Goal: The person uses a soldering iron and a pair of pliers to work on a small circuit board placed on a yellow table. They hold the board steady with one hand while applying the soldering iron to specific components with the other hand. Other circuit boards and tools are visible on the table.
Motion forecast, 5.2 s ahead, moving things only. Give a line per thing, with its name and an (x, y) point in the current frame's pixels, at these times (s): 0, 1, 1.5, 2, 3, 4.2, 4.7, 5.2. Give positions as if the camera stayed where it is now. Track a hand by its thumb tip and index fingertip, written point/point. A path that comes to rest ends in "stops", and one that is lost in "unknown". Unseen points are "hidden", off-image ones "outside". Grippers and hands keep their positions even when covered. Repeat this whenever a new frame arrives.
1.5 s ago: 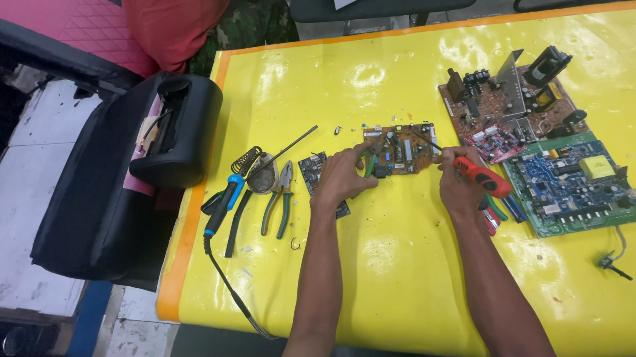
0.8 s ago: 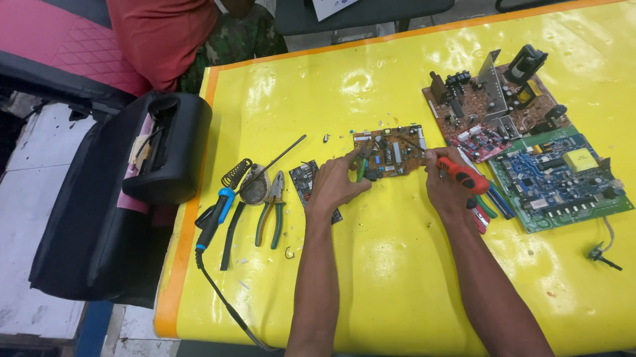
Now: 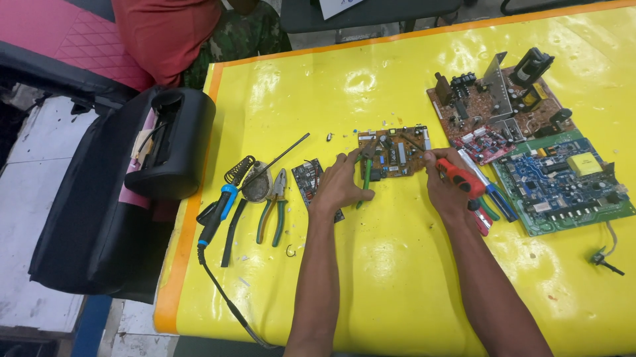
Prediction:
red-handled screwdriver: (453, 172) (457, 172) (471, 171) (474, 166) (480, 168) (491, 166) (489, 167) (483, 165)
left hand: (372, 197)/(358, 152) (371, 178)/(356, 149) (367, 180)/(352, 152) (362, 181)/(353, 152) stops
right hand: (430, 153)/(428, 158) (434, 153)/(431, 158) (446, 151)/(441, 158) (451, 151)/(448, 156) (455, 154)/(452, 164) (470, 154)/(463, 164) (467, 153)/(469, 162) (459, 151)/(462, 162)

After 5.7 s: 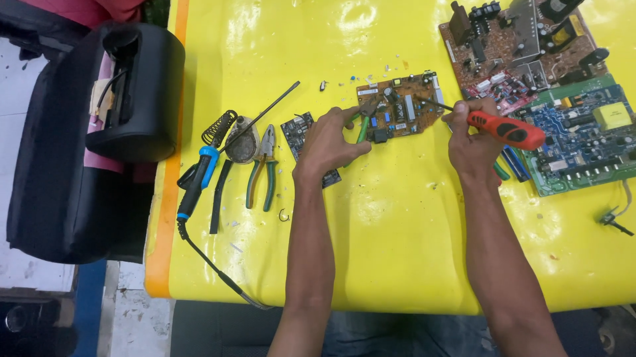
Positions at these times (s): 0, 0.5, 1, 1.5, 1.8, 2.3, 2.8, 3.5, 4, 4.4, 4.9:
red-handled screwdriver: (486, 121) (493, 124) (495, 122) (485, 126) (490, 125) (491, 124) (486, 126) (481, 126) (472, 128) (482, 122) (482, 124)

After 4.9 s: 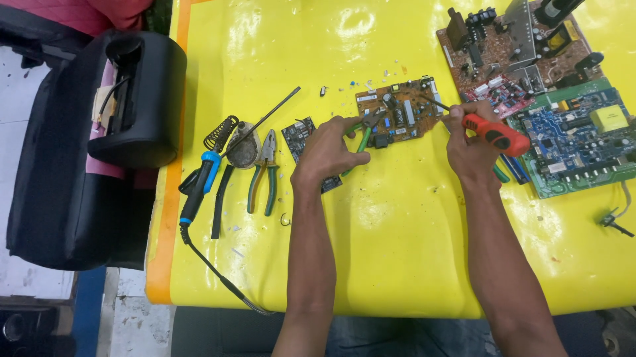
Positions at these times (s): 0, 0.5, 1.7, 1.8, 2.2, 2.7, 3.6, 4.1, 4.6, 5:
red-handled screwdriver: (481, 127) (479, 124) (472, 127) (470, 127) (473, 128) (475, 126) (478, 127) (494, 123) (501, 122) (502, 121)
left hand: (373, 157)/(356, 121) (370, 157)/(354, 119) (371, 149)/(352, 114) (371, 149)/(351, 114) (373, 149)/(352, 115) (375, 152)/(353, 116) (371, 155)/(353, 119) (368, 157)/(350, 120) (359, 157)/(350, 118) (360, 154)/(350, 114)
right hand: (454, 107)/(450, 114) (460, 105)/(457, 114) (451, 106)/(448, 111) (450, 105)/(447, 111) (450, 106)/(447, 113) (452, 106)/(449, 112) (453, 107)/(449, 115) (466, 108)/(462, 115) (471, 108)/(475, 119) (477, 107)/(479, 119)

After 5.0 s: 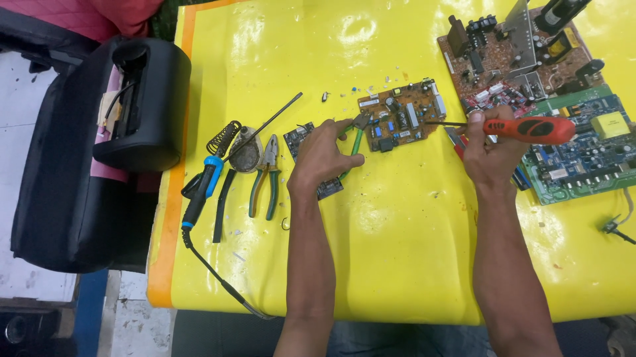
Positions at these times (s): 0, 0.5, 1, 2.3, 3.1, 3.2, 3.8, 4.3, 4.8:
red-handled screwdriver: (503, 127) (499, 129) (503, 128) (502, 130) (482, 131) (481, 132) (504, 129) (521, 166) (519, 182)
light green-handled cutting pliers: (356, 136) (358, 135) (357, 135) (357, 133) (358, 132) (358, 132) (355, 128) (292, 177) (293, 183)
left hand: (361, 159)/(352, 119) (363, 160)/(352, 120) (361, 159)/(352, 120) (363, 157)/(353, 119) (367, 157)/(351, 118) (373, 158)/(351, 121) (362, 154)/(347, 110) (310, 196)/(280, 165) (311, 202)/(280, 174)
right hand: (478, 113)/(480, 125) (471, 113)/(475, 124) (475, 113)/(478, 127) (477, 112)/(480, 122) (461, 112)/(462, 119) (460, 111)/(457, 120) (473, 103)/(473, 105) (517, 150)/(501, 141) (528, 164)/(487, 146)

